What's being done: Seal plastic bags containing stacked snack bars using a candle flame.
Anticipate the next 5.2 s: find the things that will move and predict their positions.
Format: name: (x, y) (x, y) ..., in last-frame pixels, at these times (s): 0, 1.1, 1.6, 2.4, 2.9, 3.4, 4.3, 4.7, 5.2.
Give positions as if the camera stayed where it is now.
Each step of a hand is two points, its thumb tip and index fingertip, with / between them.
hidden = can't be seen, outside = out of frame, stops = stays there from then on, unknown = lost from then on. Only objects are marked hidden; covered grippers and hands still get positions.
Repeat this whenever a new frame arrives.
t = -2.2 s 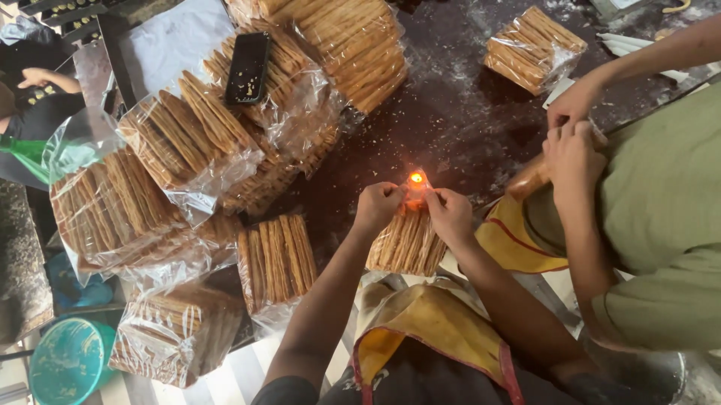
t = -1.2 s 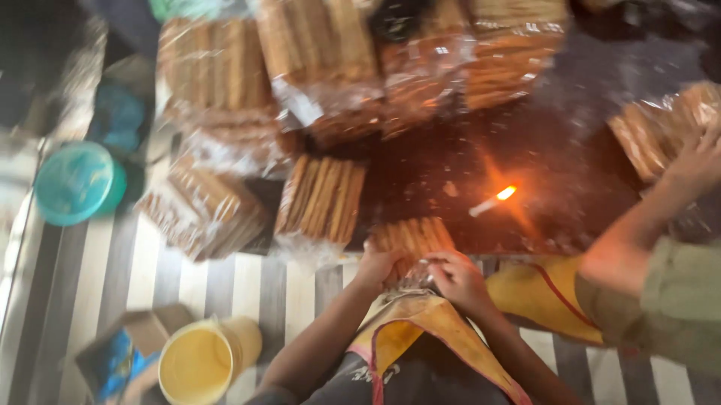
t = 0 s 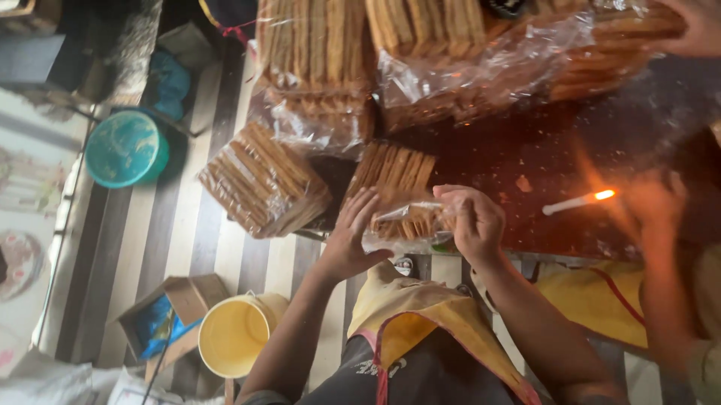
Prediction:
clear bag of snack bars: (408, 223) (514, 261) (530, 257) (585, 304) (570, 310) (538, 318) (547, 264) (549, 260) (570, 241)
left hand: (388, 251)/(379, 197) (490, 268)/(493, 236) (523, 277)/(525, 247) (587, 340)/(604, 324) (551, 299)/(552, 294) (568, 294)/(582, 278) (539, 238)/(539, 247) (565, 222)/(560, 222) (602, 197)/(598, 199)
right hand: (457, 194)/(444, 197) (605, 289)/(615, 286) (587, 299)/(596, 296) (630, 348)/(640, 346) (626, 339)/(626, 327) (665, 217)/(670, 219) (565, 239)/(561, 220) (557, 243)/(558, 235) (615, 214)/(599, 216)

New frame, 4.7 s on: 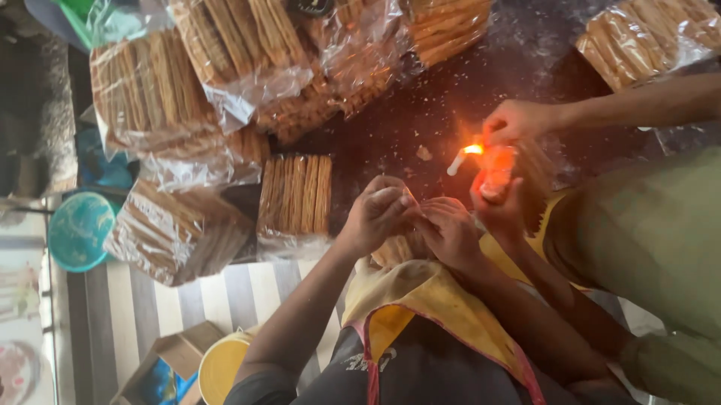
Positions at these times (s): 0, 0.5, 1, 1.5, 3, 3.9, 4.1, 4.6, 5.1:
clear bag of snack bars: (402, 239) (440, 209) (447, 210) (409, 205) (102, 238) stops
clear bag of snack bars: (295, 199) (295, 199) (295, 199) (295, 199) (295, 199) (359, 239) (368, 253) (403, 264) (403, 263)
left hand: (408, 198)/(410, 198) (455, 161)/(458, 162) (466, 146)/(462, 153) (408, 214)/(387, 206) (118, 278)/(94, 282) (302, 212)/(309, 209) (337, 221)/(340, 217) (378, 281)/(376, 273) (394, 241)/(399, 240)
right hand: (411, 219)/(411, 211) (478, 172)/(472, 175) (486, 160)/(477, 169) (424, 208)/(426, 213) (273, 239)/(269, 234) (325, 260)/(326, 243) (332, 278)/(327, 262) (393, 257)/(396, 243) (404, 252)/(406, 248)

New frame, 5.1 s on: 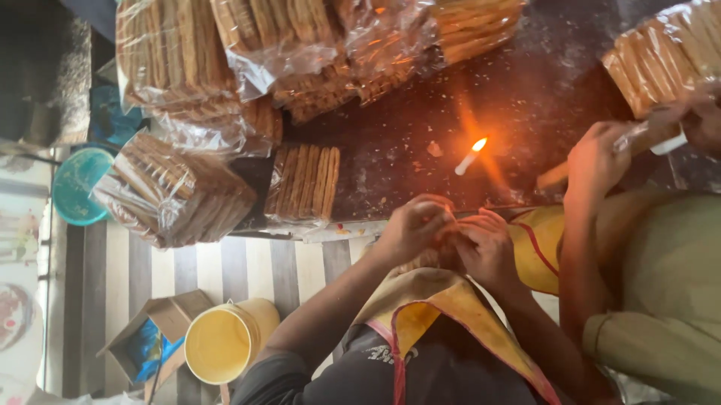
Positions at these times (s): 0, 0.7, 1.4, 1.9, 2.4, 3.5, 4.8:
clear bag of snack bars: (434, 250) (445, 205) (399, 205) (401, 191) (312, 187) (151, 191) (151, 191)
clear bag of snack bars: (303, 185) (303, 185) (303, 185) (303, 185) hidden (287, 179) (432, 267)
left hand: (448, 216)/(451, 217) (468, 144)/(462, 158) (390, 202)/(382, 204) (413, 213)/(362, 183) (265, 224)/(236, 201) (269, 229)/(246, 190) (434, 266)/(439, 259)
right hand: (451, 231)/(453, 227) (487, 151)/(487, 162) (411, 198)/(416, 199) (423, 220)/(425, 222) (383, 227)/(376, 224) (301, 193)/(291, 191) (441, 262)/(446, 257)

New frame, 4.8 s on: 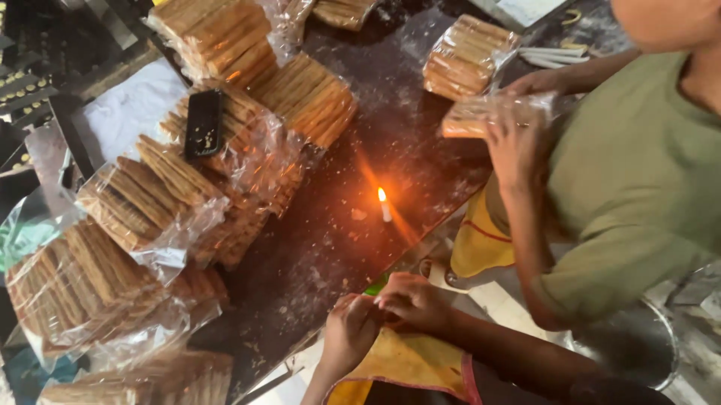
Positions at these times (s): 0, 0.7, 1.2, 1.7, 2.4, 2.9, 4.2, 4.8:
clear bag of snack bars: (381, 315) (401, 305) (395, 289) (383, 268) (380, 259) (362, 263) outside outside
left hand: (378, 313)/(377, 304) (384, 281)/(392, 286) (376, 257)/(375, 253) (365, 219)/(369, 228) (363, 214)/(364, 223) (336, 238)/(332, 239) outside (149, 283)/(130, 267)
right hand: (379, 305)/(381, 298) (404, 282)/(405, 274) (394, 260)/(394, 259) (384, 215)/(388, 221) (383, 213)/(382, 216) (361, 233)/(361, 234) (342, 297)/(338, 301) (206, 218)/(201, 207)

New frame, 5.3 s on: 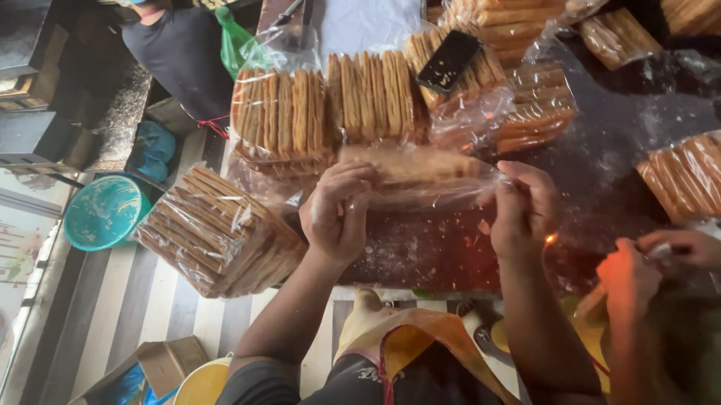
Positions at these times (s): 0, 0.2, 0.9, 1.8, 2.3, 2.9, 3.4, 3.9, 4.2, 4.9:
clear bag of snack bars: (417, 174) (433, 249) (433, 296) (454, 320) (464, 318) (475, 318) (499, 298) (491, 285) (486, 282) (444, 275)
left hand: (362, 188)/(365, 182) (385, 203)/(387, 199) (404, 273)/(409, 265) (452, 291)/(456, 282) (464, 298)/(463, 297) (494, 284)/(496, 287) (521, 256)/(512, 260) (519, 236)/(509, 244) (494, 247)/(487, 248) (442, 282)/(415, 259)
right hand: (500, 180)/(500, 170) (516, 222)/(502, 213) (464, 315)/(456, 297) (470, 314)/(465, 306) (492, 296)/(485, 282) (493, 300)/(494, 297) (545, 261)/(537, 267) (536, 246)/(527, 250) (519, 254)/(507, 248) (470, 301)/(471, 303)

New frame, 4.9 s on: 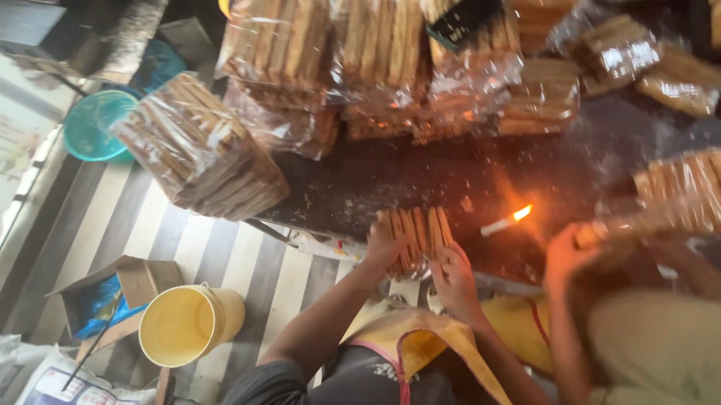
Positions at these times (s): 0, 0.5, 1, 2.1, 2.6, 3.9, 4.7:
clear bag of snack bars: (416, 239) (202, 124) (148, 129) stops
clear bag of snack bars: (381, 45) (381, 45) (381, 45) (371, 229) (403, 299) (382, 272) (389, 270)
left hand: (411, 243)/(390, 217) (187, 158)/(138, 129) (198, 145)/(166, 116) (313, 199)/(322, 190) (353, 297)/(363, 262) (386, 274)/(401, 259) (408, 238)/(409, 247)
right hand: (433, 265)/(434, 268) (416, 226)/(406, 228) (401, 166)/(410, 150) (433, 214)/(433, 208) (456, 319)/(452, 312) (401, 274)/(403, 271) (412, 259)/(419, 253)

